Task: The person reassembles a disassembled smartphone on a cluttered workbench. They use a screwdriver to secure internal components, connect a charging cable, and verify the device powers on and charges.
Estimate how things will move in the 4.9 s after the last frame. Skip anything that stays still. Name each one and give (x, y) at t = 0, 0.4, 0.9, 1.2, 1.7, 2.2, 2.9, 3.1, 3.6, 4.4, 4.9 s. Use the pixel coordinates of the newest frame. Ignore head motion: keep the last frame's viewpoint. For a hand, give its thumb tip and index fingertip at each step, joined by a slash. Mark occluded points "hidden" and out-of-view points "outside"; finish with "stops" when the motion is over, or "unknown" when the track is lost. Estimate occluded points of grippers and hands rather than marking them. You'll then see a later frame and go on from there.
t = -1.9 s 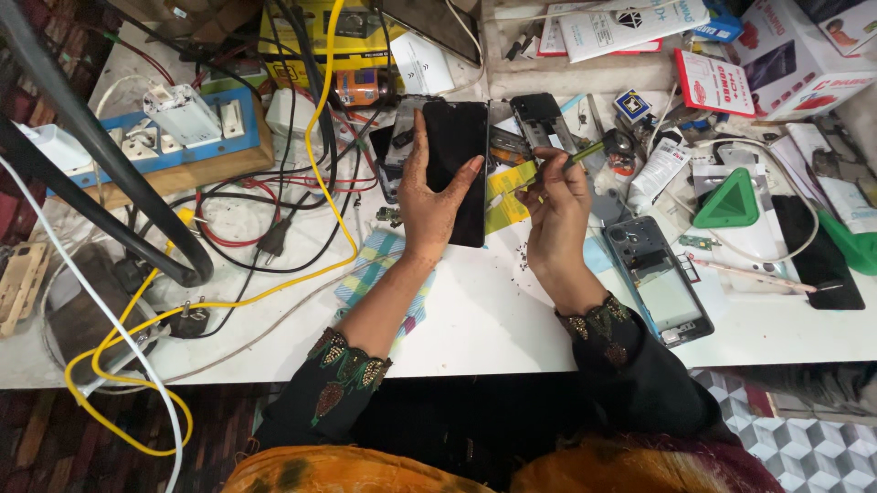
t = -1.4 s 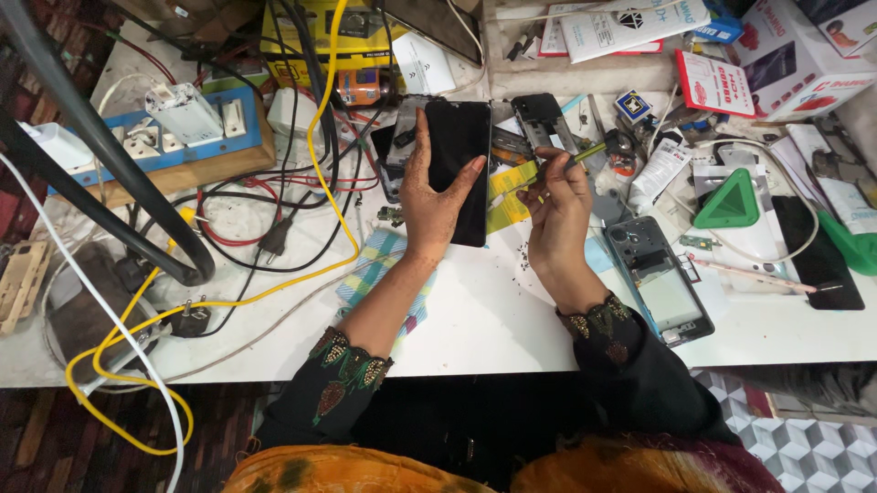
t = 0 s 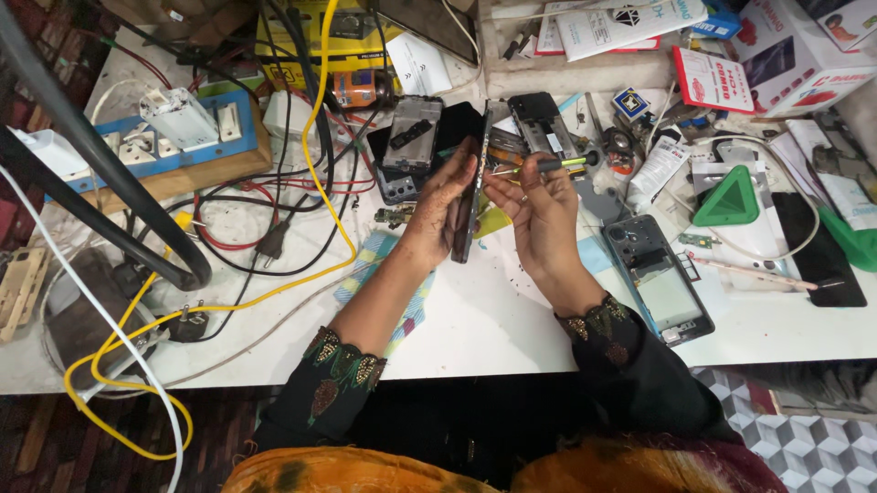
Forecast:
left hand: (469, 162)/(473, 141) (477, 166)/(469, 135) (479, 166)/(466, 132) (478, 167)/(464, 132) stops

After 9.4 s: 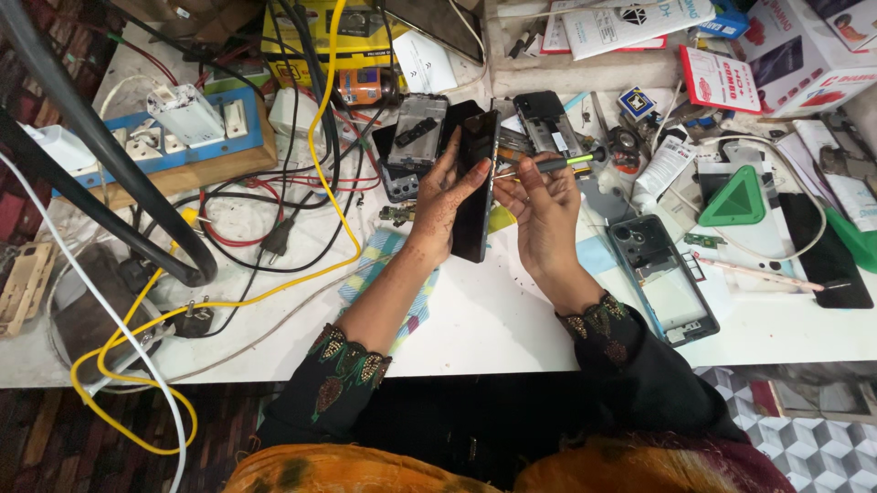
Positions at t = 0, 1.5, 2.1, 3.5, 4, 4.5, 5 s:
black smartphone: (476, 185) (434, 151) (426, 141) (424, 140) (417, 130) (418, 130) (465, 158)
green and black screwdriver: (550, 166) hidden (511, 179) stops
white charging cable: (293, 310) (293, 310) (305, 293) (302, 297) stops
left hand: (486, 167)/(461, 129) (428, 140)/(420, 125) (421, 132)/(404, 114) (420, 141)/(409, 121) (429, 141)/(397, 115) (431, 146)/(392, 111) (471, 172)/(454, 134)
right hand: (529, 163)/(531, 162) (510, 178)/(532, 170) (487, 204)/(497, 195) (467, 197)/(464, 181) (478, 206)/(497, 187) (476, 215)/(496, 190) (558, 156)/(560, 152)

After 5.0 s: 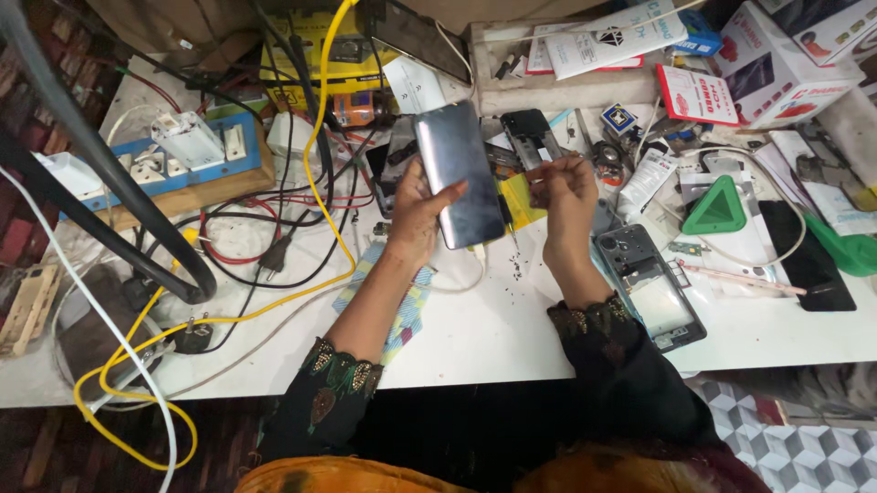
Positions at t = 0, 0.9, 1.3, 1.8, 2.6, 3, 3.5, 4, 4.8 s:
black smartphone: (459, 174) (486, 193) stops
left hand: (465, 187)/(448, 151) (489, 207)/(481, 168) (483, 206)/(475, 166) (484, 206)/(474, 164) (484, 204)/(476, 167) (483, 198)/(475, 166) (484, 198)/(475, 167) (483, 199)/(477, 165) (441, 166)/(467, 156)
right hand: (550, 170)/(552, 166) (539, 179)/(539, 171) (538, 179)/(538, 172) stops

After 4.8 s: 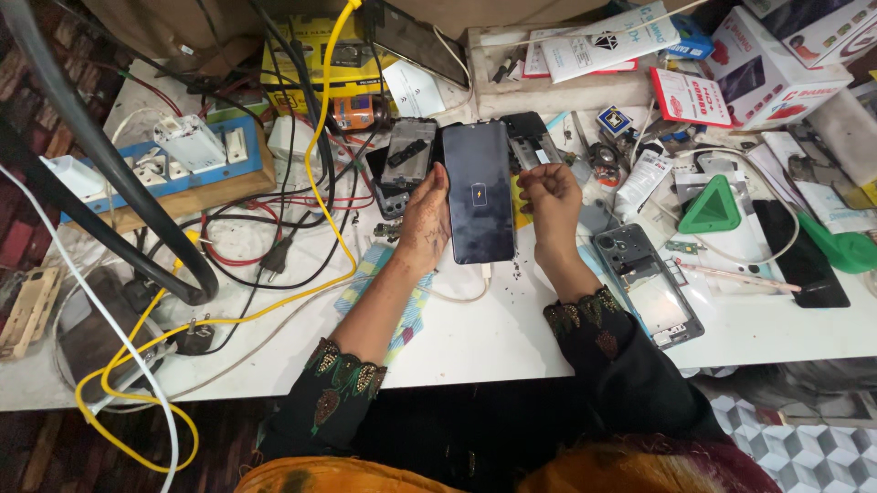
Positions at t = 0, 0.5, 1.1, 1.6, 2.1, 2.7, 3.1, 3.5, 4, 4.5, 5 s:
black smartphone: (478, 193) (481, 194) (488, 199) (487, 199) (485, 182) (536, 229) (536, 229) (536, 230) (538, 242) (535, 260) (531, 261)
left hand: (439, 169)/(465, 159) (440, 170)/(464, 162) (453, 177)/(470, 169) (461, 177)/(477, 171) (487, 206)/(465, 148) (520, 253)/(494, 149) (520, 253)/(494, 149) (519, 254)/(493, 149) (523, 266)/(490, 154) (518, 285)/(481, 166) (516, 284)/(480, 164)
right hand: (529, 183)/(530, 176) (531, 183)/(531, 176) (532, 182)/(531, 175) (531, 181)/(532, 175) (531, 178)/(531, 175) (527, 181)/(530, 176) (523, 184)/(529, 178) (539, 165)/(536, 170) (678, 117)/(571, 156) (713, 164)/(538, 193) (698, 178)/(529, 205)

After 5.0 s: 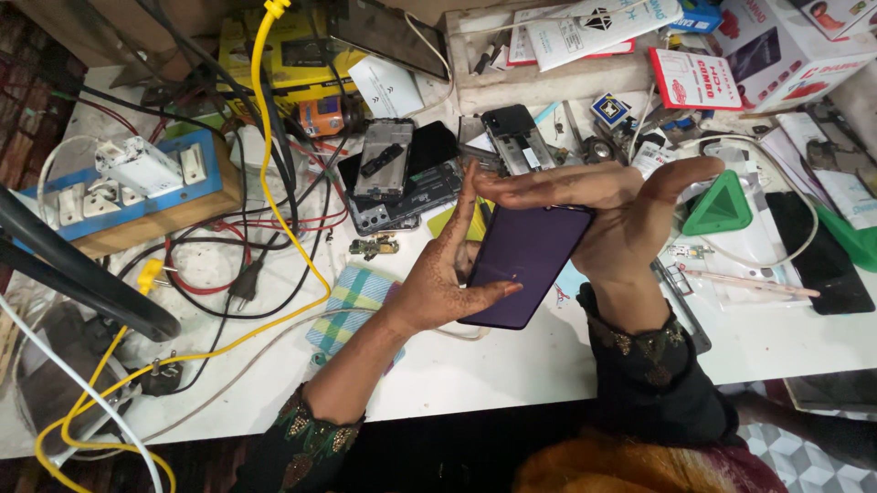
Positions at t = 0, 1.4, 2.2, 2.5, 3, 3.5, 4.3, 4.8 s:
black smartphone: (525, 264) (523, 258) (524, 257) (522, 257) (522, 258) (523, 257) (440, 189) (443, 187)
left hand: (511, 288)/(466, 163) (514, 282)/(467, 160) (513, 282)/(466, 160) (512, 282)/(466, 160) (512, 282)/(466, 159) (514, 282)/(466, 159) (434, 194)/(427, 145) (432, 180)/(429, 150)
right hand: (704, 180)/(520, 207) (699, 161)/(520, 198) (694, 169)/(529, 195) (697, 170)/(525, 193) (691, 178)/(527, 192) (690, 172)/(521, 193) (534, 148)/(535, 152) (501, 201)/(503, 176)

